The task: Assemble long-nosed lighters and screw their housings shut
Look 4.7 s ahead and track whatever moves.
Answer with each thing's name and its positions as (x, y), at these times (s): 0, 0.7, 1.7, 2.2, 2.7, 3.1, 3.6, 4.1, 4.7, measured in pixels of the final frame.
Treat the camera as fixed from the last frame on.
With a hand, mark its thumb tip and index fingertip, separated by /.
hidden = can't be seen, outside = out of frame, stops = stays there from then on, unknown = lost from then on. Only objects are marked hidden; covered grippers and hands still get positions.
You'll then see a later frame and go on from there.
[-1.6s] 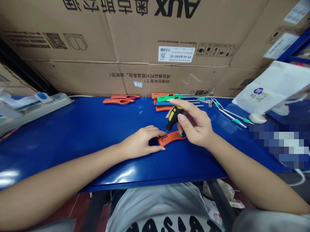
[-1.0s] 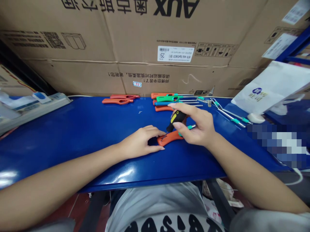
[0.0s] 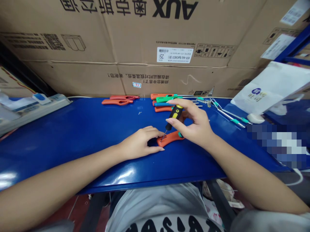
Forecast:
right hand: (170, 121)/(167, 103) (176, 118)/(166, 102) (174, 124)/(163, 105) (173, 123)/(165, 108) (177, 120)/(166, 102) (179, 118)/(166, 103) (172, 122)/(164, 108) stops

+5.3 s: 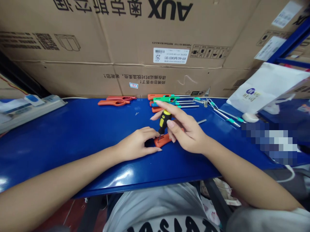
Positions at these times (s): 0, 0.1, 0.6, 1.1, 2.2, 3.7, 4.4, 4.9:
black and yellow screwdriver: (164, 121) (164, 122) (168, 120) (165, 121) (191, 95) hidden (227, 118) (227, 118)
orange long-nosed lighter: (167, 139) (168, 138) (169, 138) (170, 140) (175, 137) (169, 95) stops
left hand: (162, 150)/(162, 140) (161, 150)/(161, 141) (162, 149)/(161, 141) (162, 149)/(161, 142) (157, 145)/(163, 134) (159, 101)/(160, 98) (161, 105)/(166, 97) (163, 110)/(168, 100)
right hand: (168, 124)/(155, 107) (166, 125)/(155, 108) (164, 126)/(158, 112) (163, 127)/(158, 112) (195, 91)/(195, 78) (184, 111)/(180, 102) (171, 118)/(169, 110) (170, 117)/(169, 108)

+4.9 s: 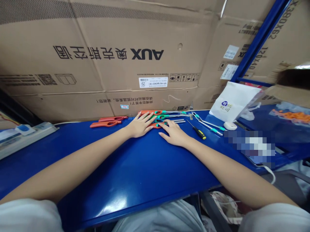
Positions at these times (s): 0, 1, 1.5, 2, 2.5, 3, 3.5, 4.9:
orange lighter housing half: (105, 124) (105, 124) (114, 123) (116, 123) (157, 158) (156, 158) (152, 157) (154, 162)
orange lighter housing half: hidden hidden hidden hidden (159, 158) (156, 159) (153, 154) (153, 147)
left hand: (153, 127)/(156, 117) (128, 124)/(129, 120) (117, 123)/(113, 123) (119, 126)/(113, 128) (160, 165)/(155, 165) (146, 161)/(144, 153) (145, 161)/(147, 155) (146, 152)/(147, 144)
right hand: (159, 133)/(158, 125) (163, 129)/(160, 127) (164, 127)/(161, 127) (163, 128)/(160, 128) (161, 162)/(157, 159) (174, 160)/(170, 150) (164, 164)/(162, 152) (165, 156)/(178, 155)

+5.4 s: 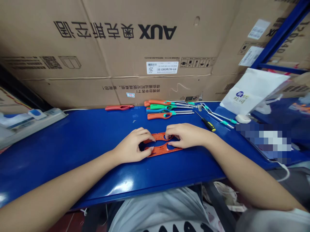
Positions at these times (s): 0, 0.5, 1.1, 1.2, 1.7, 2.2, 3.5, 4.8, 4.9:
orange lighter housing half: (162, 150) (162, 149) (162, 150) (162, 150) (163, 150) (164, 149) (163, 147) (157, 140) (157, 140)
orange lighter housing half: (159, 137) (160, 137) (159, 138) (159, 138) (160, 138) (162, 137) (154, 129) stops
metal nozzle tube with wires: (221, 121) (221, 121) (221, 121) (221, 121) (221, 121) (221, 121) hidden (168, 125) (167, 126)
left hand: (152, 147)/(155, 143) (152, 145)/(157, 143) (151, 148)/(156, 144) (151, 148)/(156, 144) (152, 147)/(156, 144) (152, 146)/(157, 143) (155, 154)/(167, 143) (150, 135)/(147, 132) (150, 136)/(148, 132)
right hand: (171, 144)/(169, 141) (173, 143)/(172, 142) (173, 143)/(170, 144) (172, 143)/(170, 143) (173, 143)/(170, 143) (172, 124)/(173, 126) unknown

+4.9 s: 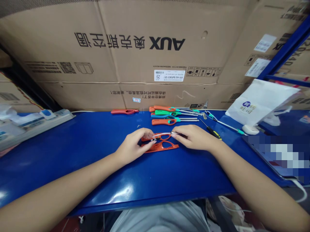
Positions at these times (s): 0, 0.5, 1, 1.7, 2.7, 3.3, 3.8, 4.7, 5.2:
metal nozzle tube with wires: (173, 133) (172, 133) (172, 133) (172, 135) (170, 139) (174, 143) (175, 141) (177, 142) (177, 144)
left hand: (155, 142)/(153, 138) (154, 143)/(156, 138) (154, 143)/(157, 137) (154, 144)/(157, 138) (153, 140)/(157, 138) (155, 146)/(160, 143) stops
right hand: (173, 136)/(176, 140) (173, 137)/(169, 137) (172, 137)/(167, 137) (175, 137)/(171, 140) (169, 140)/(170, 140) (172, 145)/(182, 145) (176, 143)/(177, 145) (180, 144)/(179, 144) (181, 143)/(181, 146)

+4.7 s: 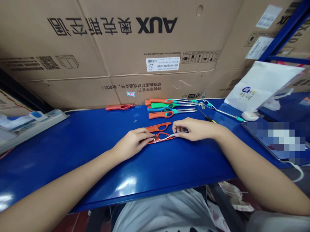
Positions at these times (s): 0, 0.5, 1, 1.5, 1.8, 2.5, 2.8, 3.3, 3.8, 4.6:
orange lighter housing half: (159, 139) (159, 140) (159, 145) (159, 143) (158, 142) (158, 141) (157, 142) stops
metal nozzle tube with wires: (174, 135) (175, 136) (174, 136) (174, 141) (174, 139) (171, 139) (171, 141) (167, 143) (164, 144) (161, 144)
right hand: (178, 136)/(177, 136) (179, 135)/(179, 138) (177, 136)/(178, 137) (177, 143)/(177, 143) (177, 139)/(177, 142) (174, 139)/(174, 140) (171, 142)/(177, 141) (168, 144)/(165, 143) (168, 146)/(165, 145) (163, 142)/(160, 144)

